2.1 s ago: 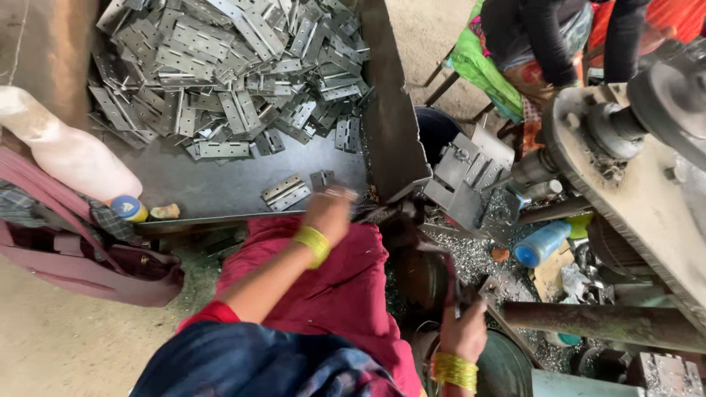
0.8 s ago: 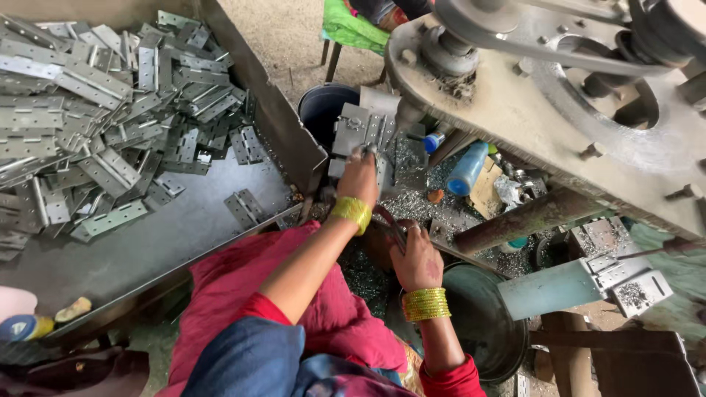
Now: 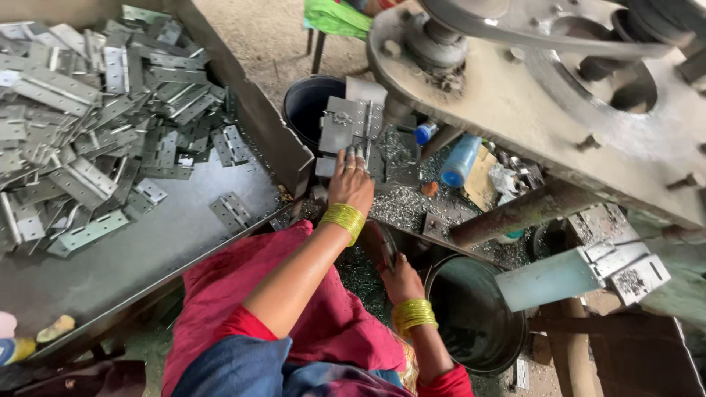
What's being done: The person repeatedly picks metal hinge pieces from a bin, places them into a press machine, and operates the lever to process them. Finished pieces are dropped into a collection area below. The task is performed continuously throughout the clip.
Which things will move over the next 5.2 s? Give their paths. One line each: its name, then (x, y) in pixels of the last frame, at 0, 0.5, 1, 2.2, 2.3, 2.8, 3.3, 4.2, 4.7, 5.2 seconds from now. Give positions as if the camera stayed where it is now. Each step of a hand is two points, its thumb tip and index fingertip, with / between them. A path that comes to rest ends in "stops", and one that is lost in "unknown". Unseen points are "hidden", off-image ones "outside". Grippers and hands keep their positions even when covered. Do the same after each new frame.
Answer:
steel hinge: (365, 132) (364, 131) (365, 127) (365, 109) (368, 104) (365, 124) (362, 124) stops
left hand: (370, 179)/(359, 166) (363, 181)/(359, 164) (366, 177)/(359, 168) (365, 148)/(365, 137) (366, 148)/(364, 137) (367, 150)/(364, 138) (365, 147)/(364, 132) (364, 147)/(361, 138) stops

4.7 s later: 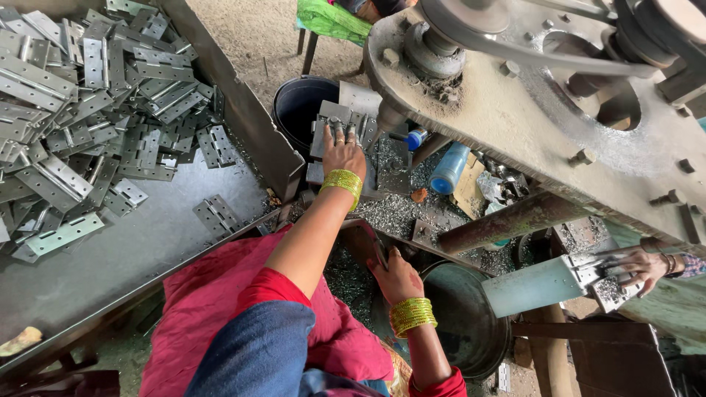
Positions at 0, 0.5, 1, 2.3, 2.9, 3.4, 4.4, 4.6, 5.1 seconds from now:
metal press lever: (377, 247) (377, 249) (370, 258) (376, 229) (378, 250) (377, 250) (372, 262) (371, 255) (360, 217)
steel hinge: (353, 129) (352, 128) (353, 125) (354, 161) (349, 153) (349, 140) (347, 127) (337, 126) hidden
steel hinge: (217, 216) (217, 216) (217, 216) (217, 216) (217, 216) (217, 216) (217, 216) (217, 216) (201, 199)
left hand: (356, 152)/(354, 141) (354, 154)/(353, 143) (354, 151)/(353, 138) (358, 187)/(353, 175) (360, 177)/(350, 168) (353, 166)/(347, 168) (359, 159)/(355, 150) (337, 181)/(344, 157) (224, 207)/(200, 183)
right hand: (369, 261)/(389, 252) (368, 261)/(387, 254) (361, 278)/(377, 270) (375, 233)/(388, 219) (374, 267)/(390, 262) (373, 266)/(388, 261) (364, 277)/(380, 269) (366, 280)/(381, 270) (373, 229)/(391, 210)

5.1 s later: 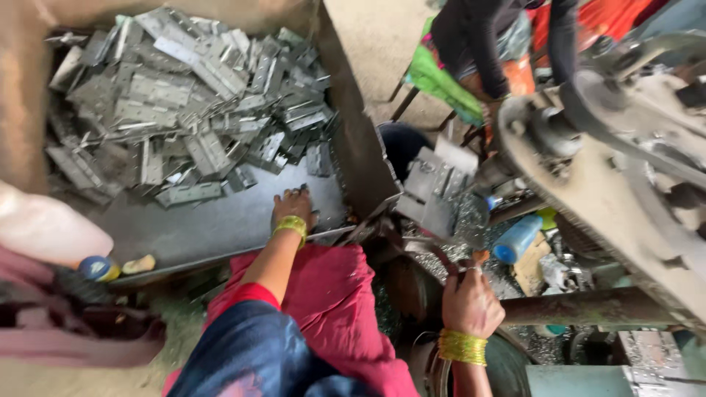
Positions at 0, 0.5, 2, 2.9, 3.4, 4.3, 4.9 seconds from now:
metal press lever: (443, 259) (441, 257) (436, 296) (426, 306) (431, 304) (458, 278) (451, 270)
steel hinge: (298, 202) (301, 217) (447, 187) (453, 179) (452, 171) (434, 232) (423, 219)
left hand: (318, 214)/(306, 188) (302, 222)/(306, 221) (437, 231)/(431, 215) (439, 222)/(431, 216) (437, 217)/(434, 210) (428, 243)/(439, 234) (423, 243)/(425, 230)
right hand: (454, 273)/(474, 262) (449, 274)/(457, 276) (429, 310)/(443, 309) (417, 318)/(429, 319) (422, 315)/(441, 310) (471, 277)/(490, 268) (458, 282)/(470, 271)

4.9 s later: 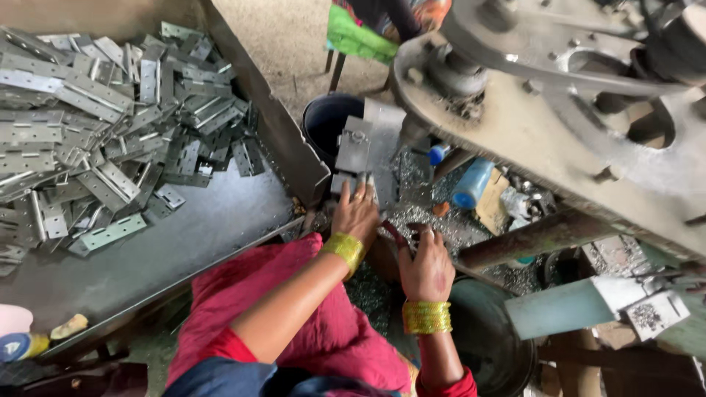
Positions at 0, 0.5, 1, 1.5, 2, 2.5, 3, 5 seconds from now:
metal press lever: (395, 234) (394, 237) (390, 272) (392, 273) (393, 271) (395, 271) (395, 271) (387, 204)
steel hinge: (365, 187) (373, 177) (372, 170) (374, 161) (373, 151) (377, 144) (370, 135) hidden
left hand: (368, 213)/(368, 199) (382, 199)/(373, 189) (380, 191)/(371, 181) (379, 185)/(372, 177) (372, 187)/(372, 181) (385, 180)/(382, 170) (385, 167)/(382, 150) (29, 107)/(12, 83)
right hand: (404, 244)/(415, 229) (396, 248)/(405, 233) (383, 298)/(396, 288) (383, 292)/(397, 284) (387, 293)/(400, 285) (389, 287)/(403, 284) (385, 286)/(399, 283) (409, 206)/(411, 204)

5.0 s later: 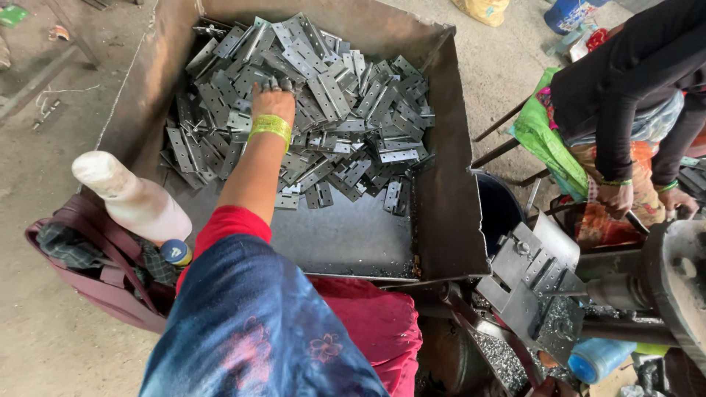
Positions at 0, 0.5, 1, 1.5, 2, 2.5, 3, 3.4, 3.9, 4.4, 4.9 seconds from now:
metal press lever: (518, 351) (523, 369) (526, 391) outside outside outside outside outside outside outside outside
steel hinge: (272, 86) (295, 249) (309, 256) (526, 291) (531, 323) (555, 303) (557, 300) (563, 292) (570, 285) (561, 280) (518, 357)
left hand: (287, 95)/(289, 72) (303, 249)/(301, 241) (310, 252)/(307, 240) (489, 303)/(529, 293) (507, 338)/(523, 319) (519, 351)/(510, 330) (526, 341)/(516, 320) (532, 329)/(530, 306) (533, 323)/(529, 306) (535, 316)/(534, 303) (504, 368)/(512, 359)
right hand: (547, 375)/(549, 372) outside outside outside outside outside outside outside outside outside outside

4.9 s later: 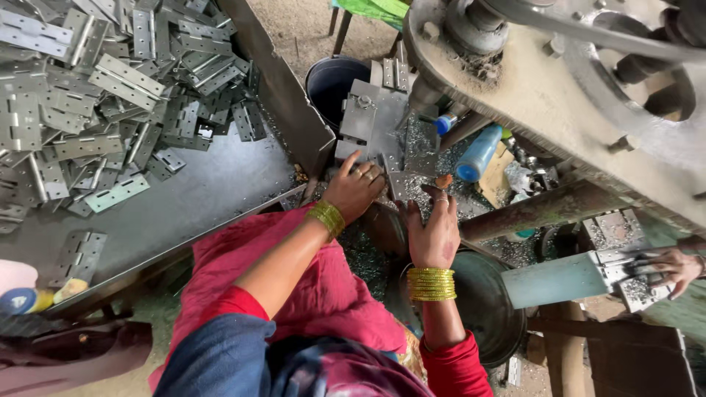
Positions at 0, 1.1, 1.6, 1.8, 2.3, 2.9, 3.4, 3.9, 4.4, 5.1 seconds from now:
metal press lever: (404, 210) (384, 247) (391, 245) (395, 233) (398, 230) (401, 228) (402, 232) (382, 180) (394, 181) (381, 186)
steel hinge: (377, 171) (381, 137) (381, 130) (377, 132) (381, 116) (384, 105) (398, 110) hidden hidden hidden
steel hinge: (78, 258) (78, 258) (78, 258) (78, 258) (78, 258) (78, 258) (78, 258) (77, 235) (185, 184) (185, 204)
left hand: (378, 187)/(383, 178) (384, 161)/(377, 152) (390, 152)/(380, 143) (382, 145)/(383, 125) (388, 143)/(381, 138) (385, 136)/(384, 124) (372, 169)/(381, 152) (105, 223)/(75, 215) (213, 191)/(192, 174) (192, 200)/(175, 198)
right hand: (414, 205)/(430, 192) (380, 264)/(397, 248) (385, 257)/(401, 250) (392, 250)/(407, 244) (393, 247)/(409, 244) (394, 250)/(408, 247) (397, 250)/(413, 242) (411, 184)/(416, 175) (425, 186)/(430, 184) (407, 197)/(413, 192)

